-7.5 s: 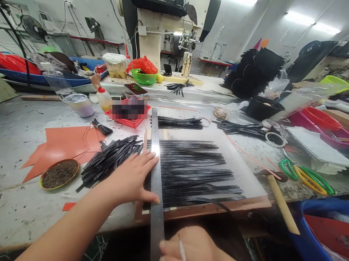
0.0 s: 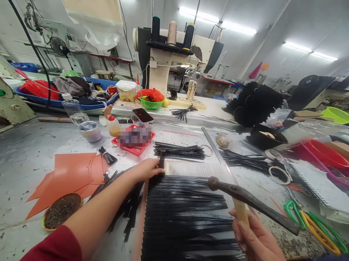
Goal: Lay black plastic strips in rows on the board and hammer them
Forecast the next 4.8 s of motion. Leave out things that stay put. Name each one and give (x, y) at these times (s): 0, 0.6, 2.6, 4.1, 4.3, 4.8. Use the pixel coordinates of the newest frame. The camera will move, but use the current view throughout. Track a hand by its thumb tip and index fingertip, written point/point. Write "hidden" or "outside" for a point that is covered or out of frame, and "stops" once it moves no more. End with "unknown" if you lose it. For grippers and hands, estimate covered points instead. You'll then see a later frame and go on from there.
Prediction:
hammer with wooden handle: (240, 207) (222, 203) hidden (189, 164) (207, 167) (212, 170)
flat metal punch: (162, 160) (164, 163) (164, 170) (162, 173) (156, 164) (161, 168)
left hand: (164, 170)/(162, 168) (163, 173)/(165, 170) (163, 177)/(164, 176) (164, 179)/(163, 178) (162, 173)/(161, 174) (164, 178)/(166, 175)
right hand: (238, 217)/(230, 216) (218, 210)/(214, 203) unknown

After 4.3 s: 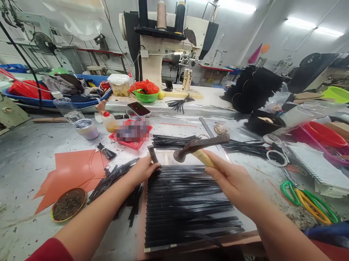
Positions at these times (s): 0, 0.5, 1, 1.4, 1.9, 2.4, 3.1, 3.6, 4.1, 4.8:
hammer with wooden handle: (201, 154) (206, 156) (223, 131) (206, 155) (208, 160) (236, 127) (207, 166) (205, 167) (331, 122) (211, 167)
flat metal punch: (153, 156) (159, 160) (161, 164) (155, 157) (160, 161) (162, 164) (161, 163) (159, 163) (163, 167) (153, 162)
left hand: (160, 164)/(159, 165) (162, 168)/(164, 166) (162, 171)/(161, 171) (160, 166)/(161, 164) (163, 170)/(165, 167) (163, 173)/(163, 173) (163, 171)/(163, 168) (162, 172)/(164, 168) (163, 176)/(163, 176) (160, 171)/(159, 169)
right hand: (208, 167)/(198, 150) (214, 172)/(204, 153) (227, 156)/(221, 128) (215, 170)/(204, 151) (215, 177)/(203, 157) (213, 163)/(201, 139) (218, 182)/(205, 162) (215, 182)/(201, 165) (246, 161)/(217, 133) (221, 185)/(211, 164)

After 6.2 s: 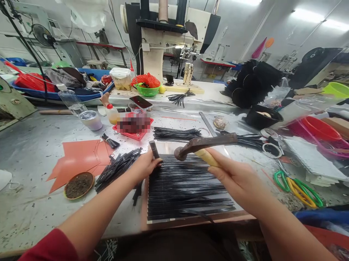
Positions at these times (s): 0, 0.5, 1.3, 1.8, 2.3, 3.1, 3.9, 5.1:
hammer with wooden handle: (203, 152) (206, 152) (202, 154) (211, 152) (321, 121) (217, 155) hidden (218, 163)
flat metal punch: (155, 151) (160, 155) (153, 153) (161, 157) (163, 160) (159, 158) (162, 164) (156, 160)
left hand: (161, 160)/(161, 159) (164, 164)/(163, 163) (160, 160)/(161, 161) (164, 167)/(163, 166) (164, 169)/(165, 167) (164, 169)/(164, 166) (164, 171)/(165, 170) (162, 168)/(161, 167)
right hand: (212, 165)/(201, 148) (213, 165)/(201, 148) (212, 167)/(201, 149) (218, 169)/(205, 148) outside/(265, 115) (225, 174)/(213, 151) unknown

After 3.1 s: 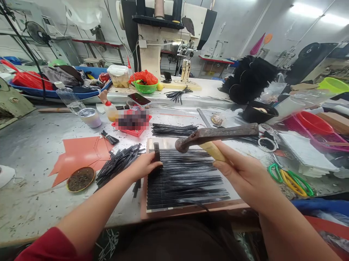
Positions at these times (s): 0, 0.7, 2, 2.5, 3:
hammer with wooden handle: (209, 146) hidden (211, 153) (209, 154) (299, 109)
flat metal punch: (157, 153) (160, 158) (154, 154) (159, 157) (162, 163)
left hand: (161, 162)/(162, 160) (162, 165)/(163, 164) (160, 162)/(159, 161) (161, 166)/(160, 166) (162, 170)/(162, 169)

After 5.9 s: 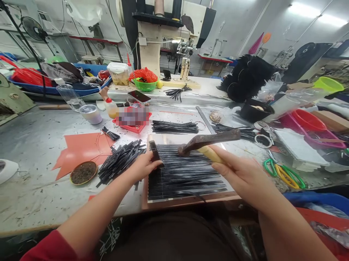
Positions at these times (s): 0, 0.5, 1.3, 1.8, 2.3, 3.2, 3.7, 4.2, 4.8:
hammer with wooden handle: (206, 149) (210, 150) (205, 150) (215, 151) (232, 129) (208, 160) (181, 158) (210, 160) (240, 149)
flat metal punch: (155, 152) (160, 155) (151, 155) (160, 159) (162, 164) (160, 160) (161, 168) (159, 163) (162, 165)
left hand: (161, 160)/(160, 160) (163, 164)/(164, 162) (159, 161)/(160, 161) (163, 167)/(163, 167) (163, 171)/(163, 170) (163, 170)/(163, 168) (163, 175)/(164, 173) (163, 172)/(164, 169) (164, 174)/(164, 173)
right hand: (215, 162)/(205, 145) (216, 164)/(205, 148) (213, 163)/(203, 144) (219, 166)/(207, 148) (215, 159)/(201, 138) (217, 175)/(203, 160) (195, 174)/(184, 158) (217, 174)/(205, 158) (241, 162)/(233, 151)

